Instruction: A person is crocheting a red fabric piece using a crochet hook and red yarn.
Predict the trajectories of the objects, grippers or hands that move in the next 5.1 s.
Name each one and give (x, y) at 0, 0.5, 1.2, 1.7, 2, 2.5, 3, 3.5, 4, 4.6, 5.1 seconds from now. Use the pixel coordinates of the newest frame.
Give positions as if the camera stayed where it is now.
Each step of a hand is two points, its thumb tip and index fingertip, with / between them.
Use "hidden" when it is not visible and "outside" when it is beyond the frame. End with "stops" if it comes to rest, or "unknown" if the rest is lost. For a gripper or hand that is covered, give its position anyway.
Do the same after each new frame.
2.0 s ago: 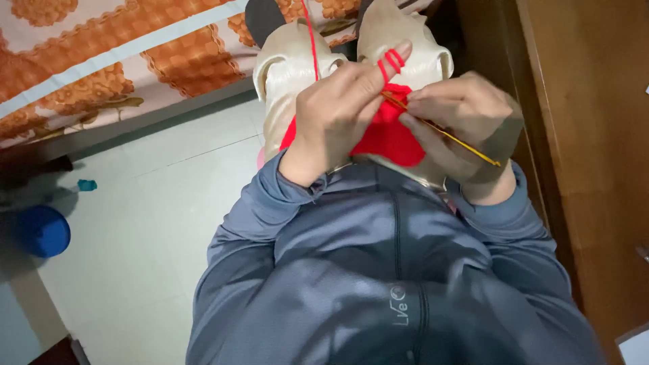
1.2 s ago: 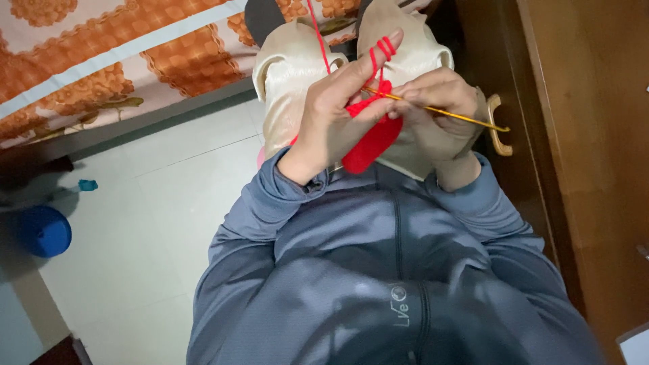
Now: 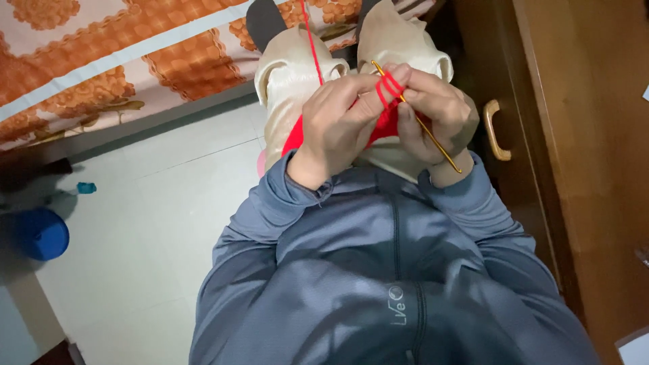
gold crochet hook: (418, 118) (429, 98) (429, 95) (443, 66) (421, 59) (441, 87) (473, 97) (469, 69) (443, 61) (443, 82) (462, 63)
red crocheted fabric piece: (384, 124) (389, 103) (388, 112) (388, 94) (380, 96) (377, 135) (370, 145) (350, 152) (376, 125) (380, 127) (389, 121)
left hand: (385, 92)/(398, 75) (385, 87)/(378, 53) (383, 79)/(394, 53) (384, 70)/(381, 48) (376, 70)/(356, 26) (381, 82)/(352, 19) (373, 98)/(374, 25) (362, 108)/(385, 52) (380, 87)/(377, 29) (387, 93)/(391, 37) (374, 97)/(382, 44)
right hand: (405, 103)/(408, 92) (414, 78)/(391, 72) (404, 76)/(406, 73) (427, 54)/(434, 66) (427, 58)/(428, 64) (420, 84)/(432, 80) (444, 94)/(449, 86) (443, 73)/(446, 67) (434, 60)/(432, 61) (406, 84)/(423, 72) (422, 73)/(418, 68)

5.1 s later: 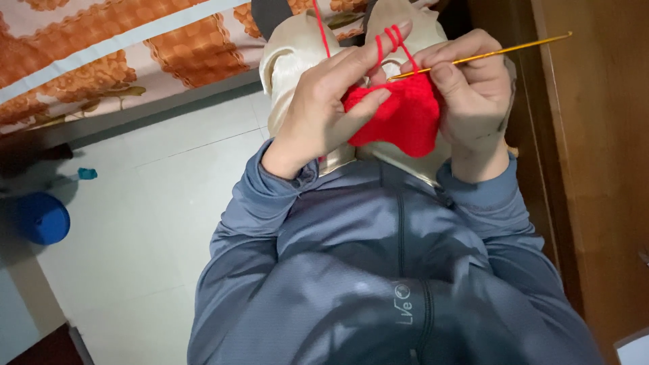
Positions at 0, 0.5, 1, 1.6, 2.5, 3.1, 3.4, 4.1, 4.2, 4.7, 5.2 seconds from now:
gold crochet hook: (481, 56) (487, 52) (493, 89) (499, 70) (516, 70) (507, 74) (473, 123) (474, 130) (480, 129) (489, 83) (487, 103)
red crocheted fabric piece: (401, 115) (390, 135) (399, 130) (402, 126) (404, 128) (402, 130) (400, 118) (391, 130) (389, 133) (400, 132) (403, 145)
left hand: (386, 89)/(398, 33) (385, 88)/(405, 36) (380, 82)/(406, 40) (388, 89)/(397, 32) (386, 86)/(401, 37) (388, 86)/(406, 37) (393, 84)/(386, 19) (390, 89)/(390, 30) (381, 84)/(388, 34) (403, 90)/(404, 46) (408, 96)/(419, 52)
right hand: (438, 65)/(433, 60) (446, 67)/(442, 66) (438, 81)/(429, 76) (447, 73)/(443, 68) (464, 75)/(457, 69) (445, 78)/(441, 73) (430, 91)/(424, 88) (428, 94)/(429, 105) (437, 101)/(437, 98) (452, 82)/(449, 76) (439, 85)/(437, 82)

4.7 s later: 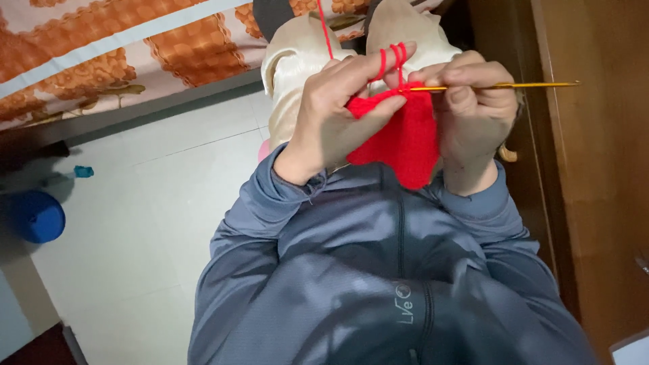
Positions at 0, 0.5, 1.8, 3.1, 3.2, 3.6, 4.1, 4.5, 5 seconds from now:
gold crochet hook: (489, 87) (487, 107) (482, 103) (485, 77) (485, 79) (491, 93) (495, 88) (459, 81) (467, 100)
red crocheted fabric piece: (401, 135) (404, 147) (416, 127) (405, 137) (407, 137) (420, 133) (407, 135) (401, 142) (401, 142)
left hand: (404, 92)/(406, 50) (409, 98)/(420, 55) (412, 93)/(392, 62) (396, 89)/(389, 36) (397, 89)/(391, 37) (399, 100)/(399, 62) (409, 96)/(390, 41) (411, 104)/(365, 12) (407, 105)/(363, 22)
right hand: (453, 85)/(450, 80) (439, 89)/(438, 85) (447, 79)/(453, 78) (461, 77)/(460, 75) (459, 79)/(461, 75) (447, 80)/(449, 74) (442, 87)/(442, 78) (434, 87)/(433, 81) (429, 97)/(429, 90)

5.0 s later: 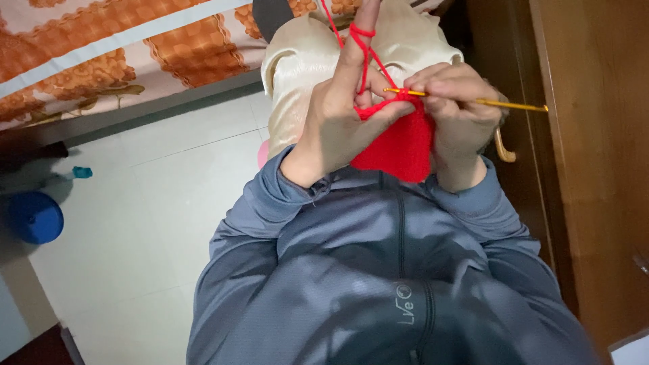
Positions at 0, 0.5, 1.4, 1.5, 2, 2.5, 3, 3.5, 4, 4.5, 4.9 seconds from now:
gold crochet hook: (467, 99) (440, 129) (437, 79) (447, 82) (426, 67) (448, 95) (485, 103) (494, 108) (461, 75) (451, 75) (461, 66)
red crocheted fabric piece: (401, 142) (394, 131) (383, 118) (389, 118) (385, 107) (378, 137) (358, 152) (344, 153) (373, 149) (395, 126) (393, 126)
left hand: (407, 105)/(363, 22) (395, 95)/(363, 11) (397, 78)/(366, 9) (404, 76)/(383, 84) (398, 74)/(360, 16) (393, 90)/(347, 6) (387, 100)/(354, 4) (388, 109)/(379, 9) (383, 102)/(381, 13) (388, 84)/(389, 25) (371, 101)/(357, 18)
right hand: (429, 97)/(429, 89) (403, 94)/(443, 137) (433, 78)/(431, 67) (429, 78)/(427, 63) (434, 75)/(431, 64) (425, 93)/(421, 84) (446, 97)/(432, 98) (456, 108)/(442, 107) (442, 80)/(430, 83) (420, 77)/(407, 77) (435, 71)/(422, 73)

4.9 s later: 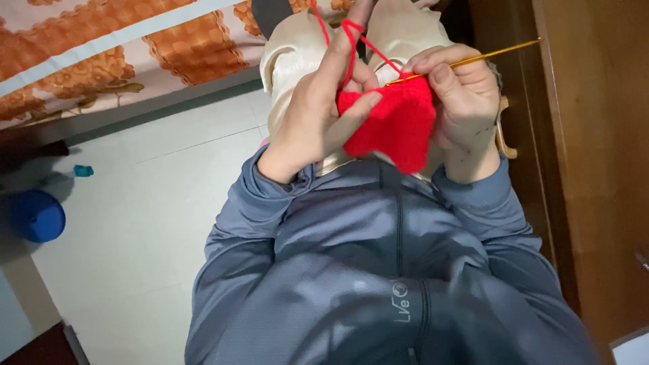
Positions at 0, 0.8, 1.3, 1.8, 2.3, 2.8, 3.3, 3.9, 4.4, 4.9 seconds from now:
gold crochet hook: (462, 62) (481, 64) (467, 109) (447, 144) (514, 105) (489, 38) (492, 69) (458, 10) (528, 41) (555, 40)
red crocheted fabric piece: (393, 124) (386, 142) (395, 128) (378, 145) (390, 140) (426, 114) (429, 89) (412, 84) (436, 91) (403, 88)
left hand: (370, 97)/(356, 13) (367, 99)/(367, 17) (378, 89)/(365, 10) (393, 105)/(393, 24) (392, 87)/outside (420, 51)/outside (427, 39)/outside (418, 21)/outside (443, 34)/outside (433, 31)/outside
right hand: (436, 66)/(422, 69) (434, 75)/(421, 77) (428, 84)/(411, 82) (410, 122)/(421, 108) (462, 89)/(450, 101) (469, 40)/(457, 32) (456, 49)/(450, 20) (460, 11)/outside (469, 37)/(476, 25) (499, 25)/(482, 28)

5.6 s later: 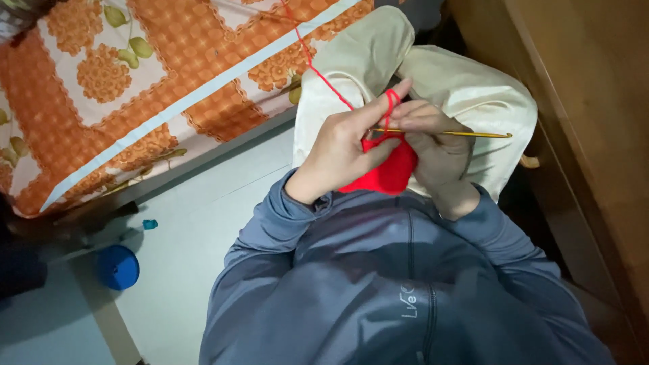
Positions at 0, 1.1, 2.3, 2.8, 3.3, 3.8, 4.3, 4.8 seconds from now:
gold crochet hook: (441, 133) (450, 93) (458, 113) (437, 157) (478, 144) (485, 130) (459, 111) (446, 93)
red crocheted fabric piece: (385, 168) (375, 164) (376, 168) (381, 157) (383, 160) (385, 162) (402, 158) (406, 152)
left hand: (386, 142)/(403, 85) (369, 117)/(373, 65) (356, 130)/(363, 88) (380, 132)/(362, 75) (369, 123)/(369, 76) (370, 123)/(372, 82) (384, 124)/(390, 93) (386, 128)/(404, 107)
right hand: (408, 129)/(401, 128) (425, 98)/(421, 92) (423, 116)/(417, 112) (413, 131)/(405, 135) (442, 129)/(437, 130) (448, 126)/(444, 120) (435, 113)/(431, 101) (447, 89)/(443, 71)

